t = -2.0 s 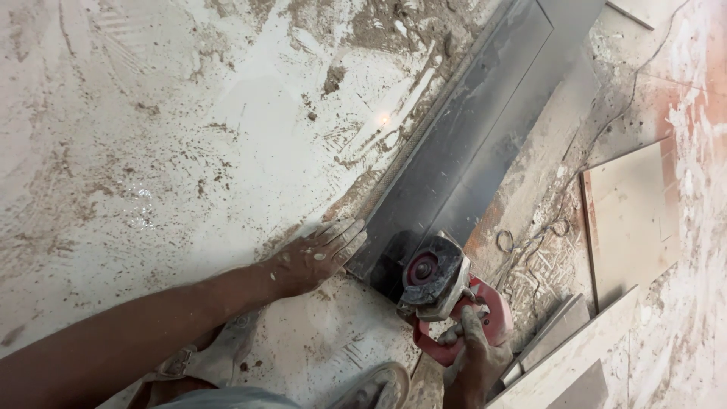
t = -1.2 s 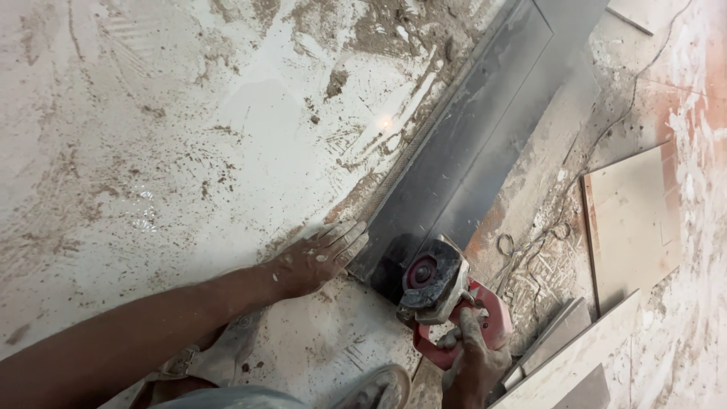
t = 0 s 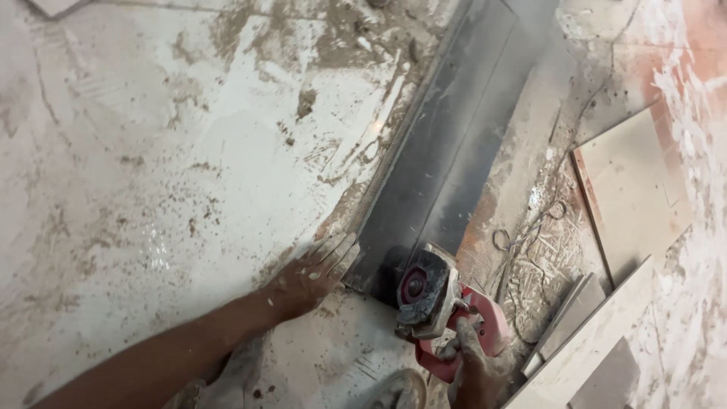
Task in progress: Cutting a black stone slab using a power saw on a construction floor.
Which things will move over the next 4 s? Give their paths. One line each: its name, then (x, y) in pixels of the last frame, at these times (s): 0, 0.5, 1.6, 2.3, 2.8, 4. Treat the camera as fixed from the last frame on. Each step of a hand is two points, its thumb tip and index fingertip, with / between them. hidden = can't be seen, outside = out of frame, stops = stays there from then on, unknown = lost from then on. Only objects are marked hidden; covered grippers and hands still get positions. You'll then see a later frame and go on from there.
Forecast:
red handheld power saw: (444, 309) (446, 317) (439, 323) (442, 323) (448, 314) (483, 252)
left hand: (324, 291)/(343, 266) (325, 289)/(337, 266) (328, 285)/(353, 248) (325, 283)/(339, 264) (327, 285)/(338, 262) (299, 247)/(315, 230)
right hand: (463, 321)/(471, 299) (462, 331)/(478, 303) (457, 338)/(471, 311) (460, 338)/(472, 311) (466, 324)/(477, 303) (507, 258)/(520, 242)

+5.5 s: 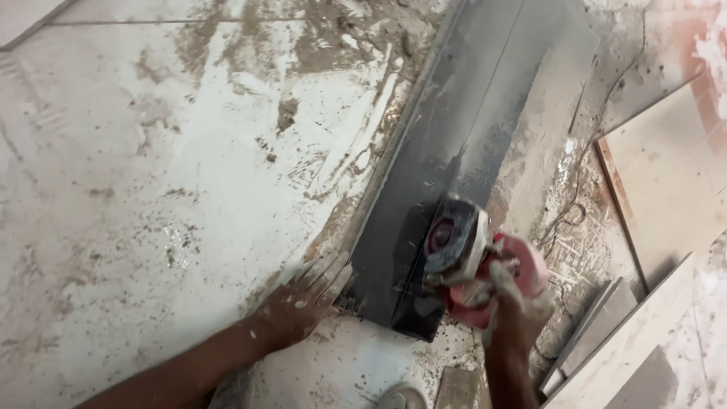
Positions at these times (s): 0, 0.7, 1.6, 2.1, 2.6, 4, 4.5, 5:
red handheld power saw: (476, 256) (437, 367) (438, 370) (472, 305) (492, 220) (570, 49) (582, 32) (578, 32)
left hand: (312, 317)/(327, 290) (325, 314)/(343, 290) (325, 324)/(339, 294) unknown
right hand: (497, 269)/(511, 250) (457, 372)/(467, 341) (460, 374)/(465, 347) (496, 320)/(511, 299) (517, 226)/(529, 211) (597, 40)/(599, 44) (610, 21)/(612, 26) (610, 20)/(615, 26)

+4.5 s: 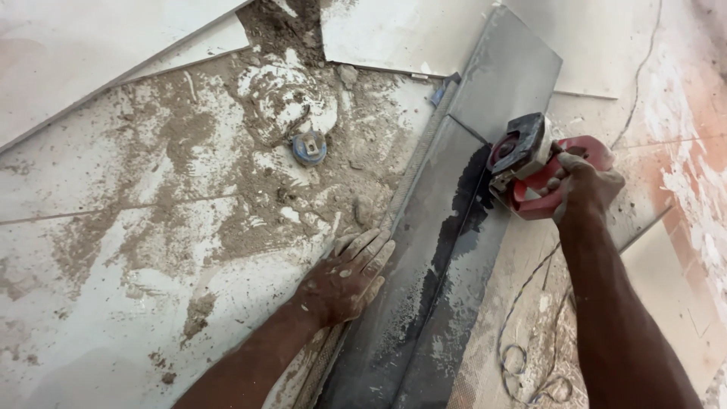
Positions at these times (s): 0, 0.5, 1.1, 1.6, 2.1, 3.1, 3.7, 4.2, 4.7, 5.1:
left hand: (375, 287)/(385, 250) (373, 285)/(383, 250) (375, 282)/(386, 244) (377, 283)/(387, 249) (377, 281)/(387, 243) (376, 280)/(387, 247) (379, 274)/(392, 240) (380, 271)/(394, 237) stops

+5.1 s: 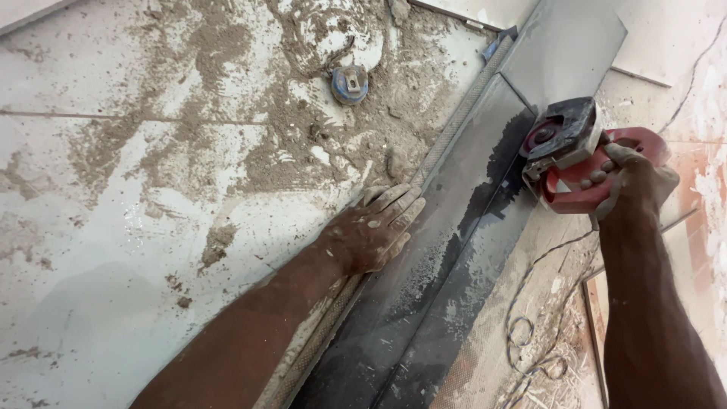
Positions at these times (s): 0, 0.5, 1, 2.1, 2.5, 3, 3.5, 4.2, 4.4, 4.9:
red handheld power saw: (580, 152) (577, 154) (574, 156) (572, 161) (572, 163) (569, 166) (567, 169) (565, 178) stops
left hand: (404, 238)/(420, 205) (403, 236)/(421, 204) (405, 237)/(422, 206) (400, 237)/(422, 208) (408, 239)/(423, 209) (407, 237)/(422, 204) (393, 242)/(416, 208) (393, 245)/(408, 217) stops
right hand: (611, 146)/(617, 149) (608, 148)/(613, 150) (605, 149)/(610, 152) (602, 156)/(607, 158) (601, 157)/(603, 159) (598, 160)/(603, 159) (597, 164)/(602, 165) (594, 172)/(600, 176) stops

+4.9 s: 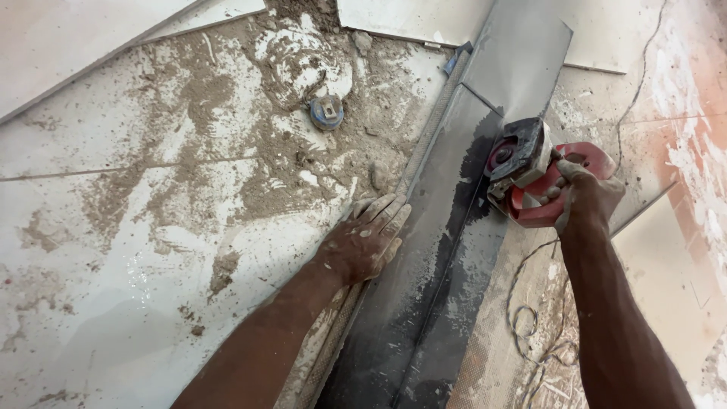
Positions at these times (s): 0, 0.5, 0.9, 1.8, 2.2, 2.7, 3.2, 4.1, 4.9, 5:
red handheld power saw: (538, 170) (533, 172) (532, 183) (530, 192) (529, 194) (528, 189) (526, 189) (520, 194) stops
left hand: (394, 246)/(394, 223) (389, 247)/(401, 213) (383, 256)/(406, 217) (398, 244)/(408, 211) (397, 244)/(407, 211) (388, 255)/(399, 221) (391, 248)/(402, 212) (389, 241)/(403, 204) (392, 236)/(402, 203) (392, 236)/(402, 204)
right hand: (564, 162)/(569, 166) (559, 164)/(564, 167) (557, 173)/(559, 176) (556, 185)/(557, 186) (553, 187)/(554, 188) (554, 178)/(553, 183) (551, 179)/(552, 182) (546, 184)/(546, 186) stops

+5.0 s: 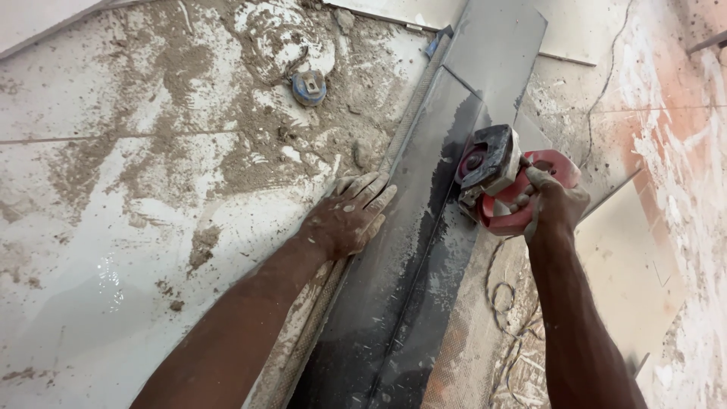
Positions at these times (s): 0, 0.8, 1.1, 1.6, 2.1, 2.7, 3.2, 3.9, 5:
red handheld power saw: (509, 178) (506, 185) (506, 186) (502, 191) (500, 191) (499, 196) (497, 202) (496, 207) (494, 213)
left hand: (380, 221)/(391, 188) (382, 218)/(392, 187) (381, 218)/(392, 184) (360, 265)/(367, 230) (361, 259)/(375, 220) (363, 255)/(374, 223) (362, 257)/(378, 219) (363, 264)/(379, 218) (365, 252)/(379, 215)
right hand: (533, 168)/(535, 172) (531, 175)/(534, 178) (532, 176)/(533, 179) (526, 180)/(528, 184) (526, 181)/(526, 183) (523, 187)/(528, 188) (522, 192)/(524, 193) (519, 197)/(520, 200) (516, 205)/(520, 207)

